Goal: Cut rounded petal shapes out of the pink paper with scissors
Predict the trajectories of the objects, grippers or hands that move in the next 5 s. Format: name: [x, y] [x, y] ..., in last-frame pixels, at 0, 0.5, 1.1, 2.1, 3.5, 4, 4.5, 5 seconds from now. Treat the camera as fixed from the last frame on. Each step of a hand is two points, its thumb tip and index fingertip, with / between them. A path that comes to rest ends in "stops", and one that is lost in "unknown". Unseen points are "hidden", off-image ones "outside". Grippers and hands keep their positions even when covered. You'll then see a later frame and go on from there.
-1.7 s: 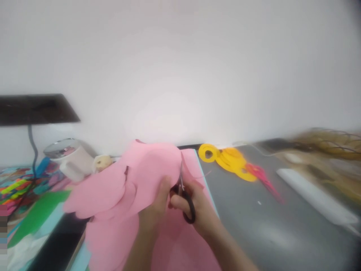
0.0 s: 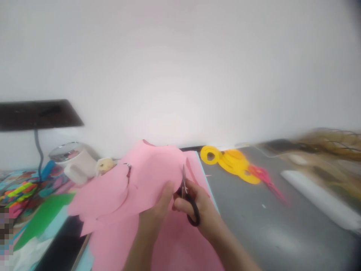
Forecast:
left hand: [169, 178]/[165, 180] [171, 178]/[170, 196] [171, 180]/[167, 182] unknown

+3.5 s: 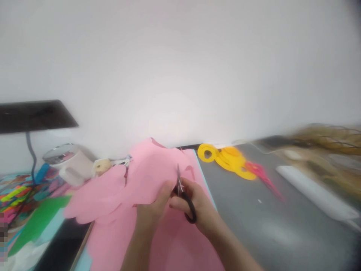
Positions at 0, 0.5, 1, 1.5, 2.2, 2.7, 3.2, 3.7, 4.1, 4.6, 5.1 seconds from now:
left hand: [169, 180]/[168, 184] [167, 180]/[168, 187] [165, 178]/[163, 183] [168, 180]/[163, 184] [166, 180]/[161, 186] [165, 179]/[163, 185] [168, 179]/[167, 184] [167, 181]/[162, 186] [165, 182]/[160, 184] stops
right hand: [165, 202]/[172, 195] [165, 202]/[173, 197] [166, 205]/[171, 199] [165, 207]/[174, 198] [169, 206]/[174, 198] [166, 208]/[173, 200] [165, 208]/[178, 200] [166, 209]/[176, 201] [166, 208]/[175, 205] [164, 212]/[182, 208] [165, 212]/[179, 207]

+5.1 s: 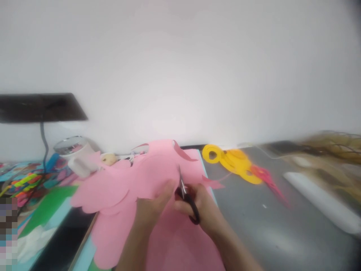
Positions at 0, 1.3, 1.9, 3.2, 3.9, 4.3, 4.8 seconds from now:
black-handled scissors: [184, 193] [180, 194] [179, 201] [186, 194] stops
pink paper piece with round outline: [159, 172] [155, 171] [148, 169] [160, 172] stops
left hand: [170, 179]/[163, 182] [166, 174]/[161, 178] [160, 170]/[157, 174] [170, 180]/[163, 179] [169, 180]/[162, 178] [169, 179]/[166, 181] [176, 177]/[174, 190]
right hand: [169, 208]/[182, 204] [167, 203]/[168, 200] [166, 221]/[162, 205] [172, 207]/[178, 202] [171, 208]/[179, 200] [170, 207]/[181, 201] [169, 201]/[179, 198]

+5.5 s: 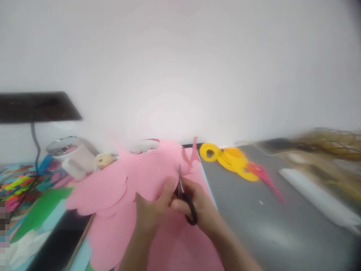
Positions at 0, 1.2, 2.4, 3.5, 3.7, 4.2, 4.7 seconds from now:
left hand: [171, 176]/[170, 189] [167, 176]/[162, 179] [168, 178]/[159, 169] [171, 176]/[166, 180] [171, 178]/[165, 175] [172, 179]/[169, 174] [169, 177]/[164, 173]

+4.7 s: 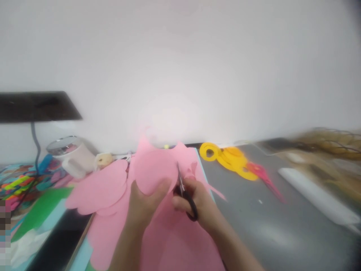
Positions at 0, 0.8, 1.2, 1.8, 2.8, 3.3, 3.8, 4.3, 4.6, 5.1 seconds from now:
left hand: [169, 176]/[164, 172] [170, 178]/[171, 179] [170, 178]/[171, 177] [166, 176]/[166, 179] [171, 181]/[165, 188] [169, 180]/[162, 190] [171, 178]/[164, 194] [173, 181]/[167, 188] [172, 181]/[165, 187] [171, 180]/[166, 179]

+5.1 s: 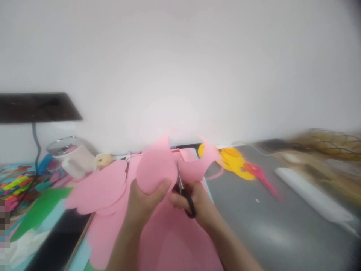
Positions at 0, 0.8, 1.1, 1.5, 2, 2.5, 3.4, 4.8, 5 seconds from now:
left hand: [169, 179]/[165, 178] [166, 175]/[160, 191] [170, 179]/[166, 179] [170, 180]/[168, 179] [169, 180]/[166, 177] [169, 179]/[166, 177] [167, 177]/[159, 192] [170, 180]/[168, 180] [171, 180]/[168, 180]
right hand: [168, 199]/[177, 201] [165, 198]/[172, 195] [166, 199]/[175, 194] [165, 201]/[175, 195] [165, 200]/[175, 194] [165, 200]/[178, 195] [167, 199]/[172, 195] [163, 203]/[177, 194] [162, 202]/[177, 195]

